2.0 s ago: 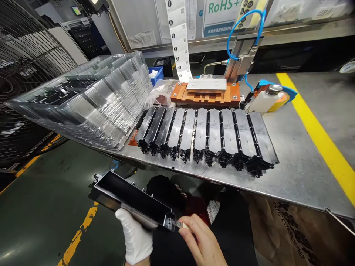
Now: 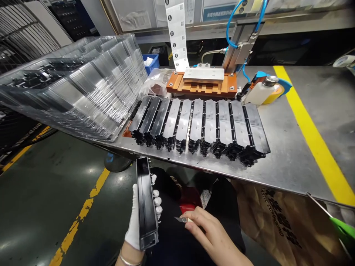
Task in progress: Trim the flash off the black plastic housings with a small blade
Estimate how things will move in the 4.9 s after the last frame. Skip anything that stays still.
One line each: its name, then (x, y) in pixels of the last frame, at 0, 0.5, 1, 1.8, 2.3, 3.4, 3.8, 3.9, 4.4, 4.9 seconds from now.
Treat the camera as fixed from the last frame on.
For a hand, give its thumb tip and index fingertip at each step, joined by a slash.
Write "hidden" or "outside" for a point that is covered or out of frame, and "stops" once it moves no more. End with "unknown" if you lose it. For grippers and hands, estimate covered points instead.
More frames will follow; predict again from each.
black plastic housing: (146, 203) (155, 207) (168, 215) (168, 218) (167, 220) (165, 217) (165, 227) (157, 223) (130, 184) (124, 187)
small metal trimming knife: (185, 220) (177, 234) (183, 209) (182, 204) (184, 196) (176, 247) (191, 198) (199, 193) (180, 207) (174, 209)
left hand: (139, 186)/(153, 178) (146, 187)/(159, 183) (160, 195)/(172, 205) (161, 204)/(172, 208) (162, 207)/(173, 213) (162, 202)/(163, 226) (164, 214)/(176, 216) (144, 201)/(165, 200) (118, 187)/(132, 173) (111, 194)/(123, 176)
right hand: (187, 223)/(182, 221) (177, 239)/(173, 233) (184, 214)/(179, 210) (183, 208)/(180, 205) (186, 199)/(182, 197) (180, 235)/(181, 247) (184, 213)/(180, 190) (187, 201)/(185, 188) (178, 214)/(169, 201) (176, 211)/(169, 205)

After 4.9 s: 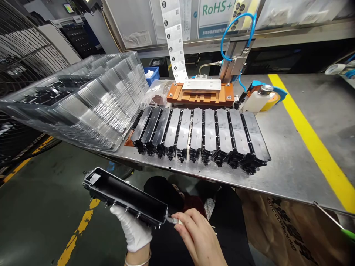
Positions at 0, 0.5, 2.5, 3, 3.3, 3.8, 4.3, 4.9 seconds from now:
black plastic housing: (126, 197) (130, 198) hidden hidden (142, 220) (174, 226) stops
small metal trimming knife: (176, 221) (177, 211) (168, 234) (172, 237) (174, 238) (196, 205) (198, 206) (195, 209)
right hand: (179, 223)/(172, 217) (181, 212)/(176, 207) (172, 239)/(166, 230) unknown

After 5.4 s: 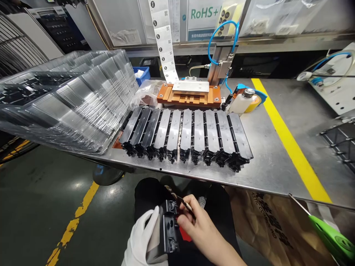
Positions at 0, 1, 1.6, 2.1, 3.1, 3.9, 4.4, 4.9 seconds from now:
black plastic housing: (164, 231) (158, 225) (133, 219) (129, 219) (129, 225) (132, 223) (133, 208) hidden
small metal trimming knife: (186, 205) (185, 223) (176, 216) (170, 220) (182, 210) (176, 226) (181, 228) (178, 228)
left hand: (161, 242)/(154, 212) (153, 232)/(150, 206) (132, 221)/(150, 195) (127, 216)/(152, 196) (129, 223)/(154, 203) (130, 226)/(153, 200) (138, 218)/(137, 193) unknown
right hand: (180, 210)/(181, 212) (181, 233)/(182, 238) (175, 218)/(170, 226) (166, 218)/(164, 231) (180, 212)/(173, 200) (173, 226)/(170, 237) (179, 221)/(172, 229) (174, 221)/(169, 231)

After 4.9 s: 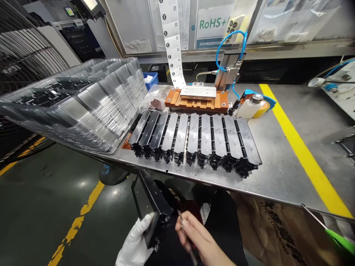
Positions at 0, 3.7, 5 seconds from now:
black plastic housing: hidden (151, 212) (111, 229)
small metal trimming knife: (185, 230) (181, 223) (177, 217)
right hand: (181, 222)/(176, 232) (165, 242)/(178, 231) (173, 215)/(167, 226)

